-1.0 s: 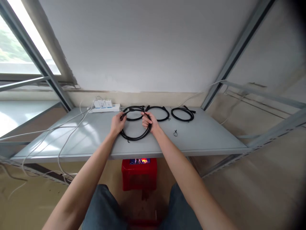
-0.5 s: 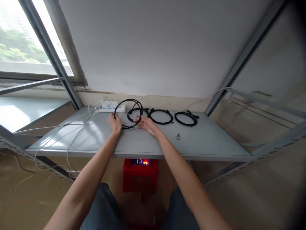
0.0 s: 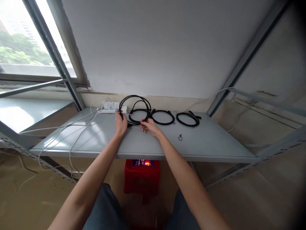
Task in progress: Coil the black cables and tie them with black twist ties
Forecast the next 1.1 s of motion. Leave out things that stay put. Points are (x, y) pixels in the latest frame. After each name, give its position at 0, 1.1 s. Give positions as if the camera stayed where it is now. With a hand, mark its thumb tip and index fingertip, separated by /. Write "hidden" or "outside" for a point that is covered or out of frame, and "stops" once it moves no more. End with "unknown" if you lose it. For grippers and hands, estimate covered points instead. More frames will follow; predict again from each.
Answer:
coiled black cable: (135, 111) (136, 119)
left hand: (124, 113)/(123, 112) (126, 119)/(125, 109)
right hand: (139, 123)/(141, 122) (147, 118)/(146, 115)

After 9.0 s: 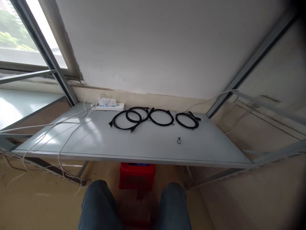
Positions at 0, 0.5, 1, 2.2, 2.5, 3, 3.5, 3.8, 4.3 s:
coiled black cable: (127, 120) (127, 120) (127, 120) (130, 118) (130, 118) (130, 119) (132, 117) stops

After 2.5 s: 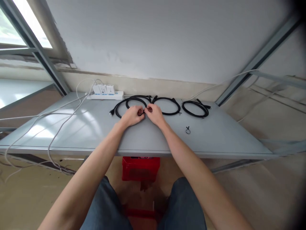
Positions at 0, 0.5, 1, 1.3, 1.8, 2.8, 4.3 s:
left hand: (143, 116)/(141, 116) (142, 115)/(142, 116) (142, 110)/(141, 109) stops

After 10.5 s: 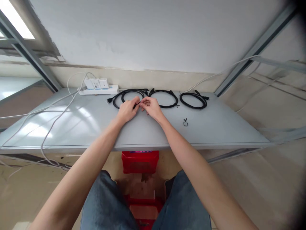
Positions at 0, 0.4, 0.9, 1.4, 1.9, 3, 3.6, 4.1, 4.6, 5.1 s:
black twist tie: (140, 103) (140, 102) (139, 103) (140, 102) (140, 102) (139, 104) (139, 105) (139, 103) (141, 104) (173, 113)
right hand: (138, 104)/(140, 104) (135, 101)/(141, 102) (135, 101)/(141, 102) (136, 100)/(141, 102) (136, 101)/(141, 103) (138, 105)/(140, 105) (139, 105)/(140, 105) (139, 105)/(140, 104) (144, 105)/(140, 107) (175, 108)/(174, 106)

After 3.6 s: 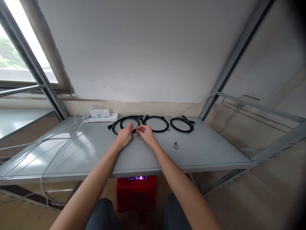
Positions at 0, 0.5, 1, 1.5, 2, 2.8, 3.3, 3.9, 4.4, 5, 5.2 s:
coiled black cable: (126, 126) (126, 125) (126, 125) (126, 125) (126, 125) (126, 119) (117, 132) (94, 138) stops
black twist tie: (135, 130) (135, 129) (138, 130) (165, 137) (166, 141) stops
left hand: (133, 128)/(133, 129) (134, 127)/(134, 126) (135, 129)/(134, 130) (135, 130)/(134, 133) (135, 130)/(134, 133) (131, 125)/(131, 125) (115, 139)/(119, 139) (116, 139)/(114, 138) (131, 139)/(135, 132) (130, 143)/(134, 135) (131, 140)/(135, 134)
right hand: (136, 130)/(136, 130) (136, 130)/(136, 129) (140, 131)/(136, 132) (166, 132)/(165, 131) (171, 137)/(167, 137) (144, 129)/(139, 124) (141, 128)/(136, 125) (141, 129)/(137, 129) (140, 136)/(135, 131) (140, 138)/(139, 131) (141, 137)/(138, 132)

